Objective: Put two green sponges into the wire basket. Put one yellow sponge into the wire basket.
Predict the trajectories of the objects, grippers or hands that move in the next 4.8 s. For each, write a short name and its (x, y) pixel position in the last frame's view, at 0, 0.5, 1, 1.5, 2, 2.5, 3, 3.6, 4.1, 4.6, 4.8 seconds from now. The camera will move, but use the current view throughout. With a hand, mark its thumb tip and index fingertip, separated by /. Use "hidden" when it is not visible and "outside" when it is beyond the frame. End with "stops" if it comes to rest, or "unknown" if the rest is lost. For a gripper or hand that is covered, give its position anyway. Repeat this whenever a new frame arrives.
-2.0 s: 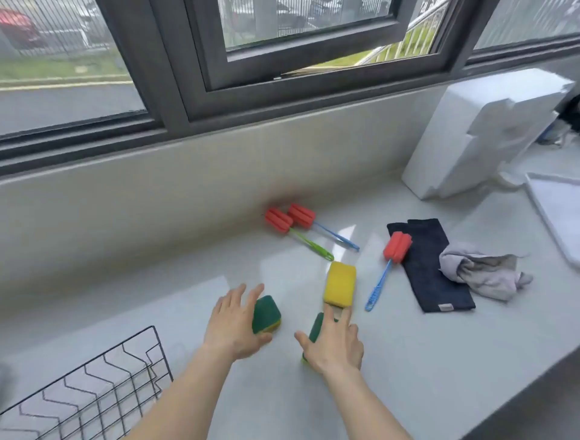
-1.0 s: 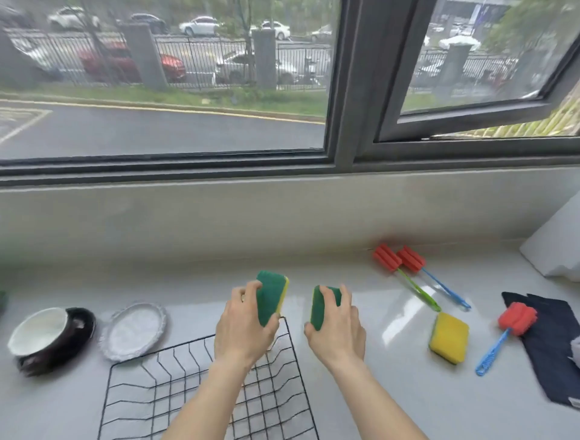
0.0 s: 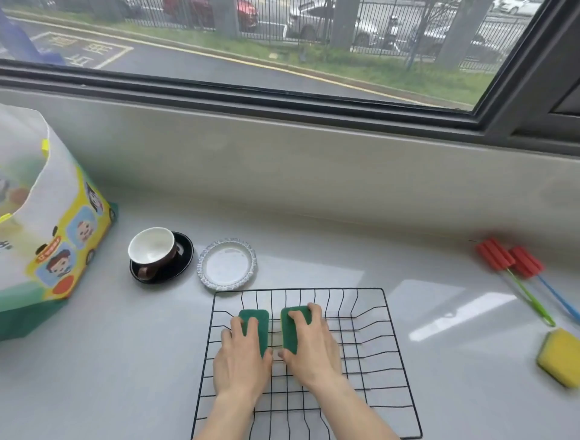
green and yellow sponge: (255, 329) (263, 312) (265, 311) (258, 311) (264, 309) stops
green and yellow sponge: (295, 327) (293, 323) (290, 317) (286, 315) stops
yellow sponge with green back: (561, 357) (561, 357) (561, 357) (561, 357) (561, 357) (561, 357) (557, 356) (489, 299) (361, 289) (325, 320) (319, 316)
left hand: (272, 346)/(256, 326) (277, 327)/(261, 304) (267, 348)/(259, 313) (266, 351)/(257, 317) (290, 328)/(279, 297) (499, 333)/(483, 305) outside/(563, 343) (538, 326)/(515, 300) (364, 306)/(360, 279) (327, 350)/(314, 317) (314, 348)/(309, 311)
right hand: (279, 346)/(294, 311) (280, 345)/(295, 303) (288, 340)/(292, 304) (283, 340)/(284, 307) (326, 317)/(328, 294) (556, 355)/(560, 346) outside (528, 312)/(520, 304) (388, 311)/(390, 292) (342, 332)/(339, 313) (332, 335)/(328, 310)

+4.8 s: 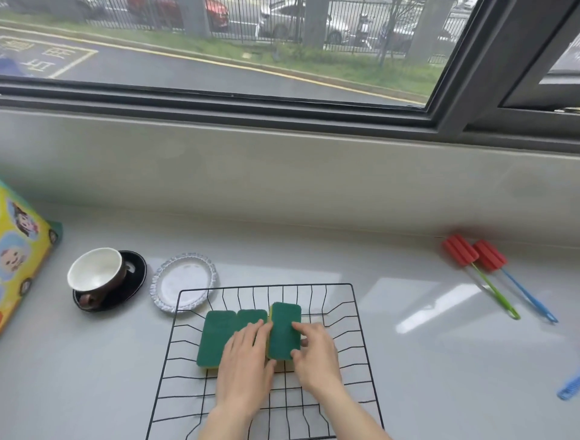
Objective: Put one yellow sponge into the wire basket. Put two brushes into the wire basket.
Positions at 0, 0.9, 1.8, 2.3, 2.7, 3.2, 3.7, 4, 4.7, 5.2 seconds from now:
red brush with green handle: (479, 275) (479, 275) (479, 275) (478, 274) (477, 296) (417, 300) (279, 346) (255, 385) (249, 400) (250, 402)
red brush with blue handle: (571, 388) (571, 388) (571, 388) (578, 363) (552, 327) (432, 286) (289, 333) (255, 370) (241, 381) (241, 385)
left hand: (276, 369)/(271, 328) (276, 356)/(273, 317) (530, 326)/(517, 310) (521, 309)/(506, 299) (494, 333)/(507, 326) (447, 347)/(430, 337) (266, 323)/(231, 272) (228, 368)/(216, 335) (216, 384)/(200, 350) (239, 405)/(232, 369)
right hand: (296, 352)/(291, 325) (293, 353)/(294, 321) outside (579, 374)/outside (551, 346)/(555, 339) (437, 328)/(430, 312) (308, 363)/(298, 356) (291, 383)/(274, 382) (291, 383)/(272, 372) (285, 385)/(272, 375)

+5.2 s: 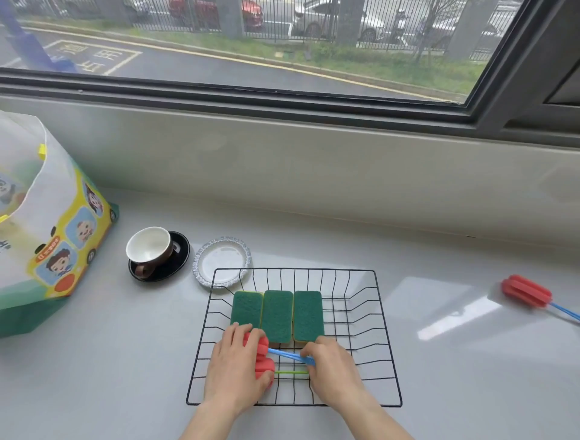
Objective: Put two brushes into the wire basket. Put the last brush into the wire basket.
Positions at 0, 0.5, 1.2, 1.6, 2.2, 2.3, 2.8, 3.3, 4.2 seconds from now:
red brush with green handle: (279, 372) (300, 371) stops
red brush with blue handle: (275, 352) (287, 358) stops
red brush with blue handle: (546, 302) (546, 302) (546, 302) (546, 302) (547, 306) (542, 314) (500, 307) (389, 309) (285, 369)
left hand: (272, 372)/(266, 339) (314, 354)/(295, 311) (500, 338)/(469, 267) outside/(559, 278) (535, 309)/(545, 277) (523, 303)/(539, 284) (485, 298)/(501, 281) (358, 313)/(374, 284) (259, 378)/(247, 359)
right hand: (312, 359)/(301, 350) (322, 330)/(335, 304) (516, 333)/(546, 298) outside outside outside (569, 337)/(551, 323) (445, 345)/(437, 333) (328, 368)/(316, 357)

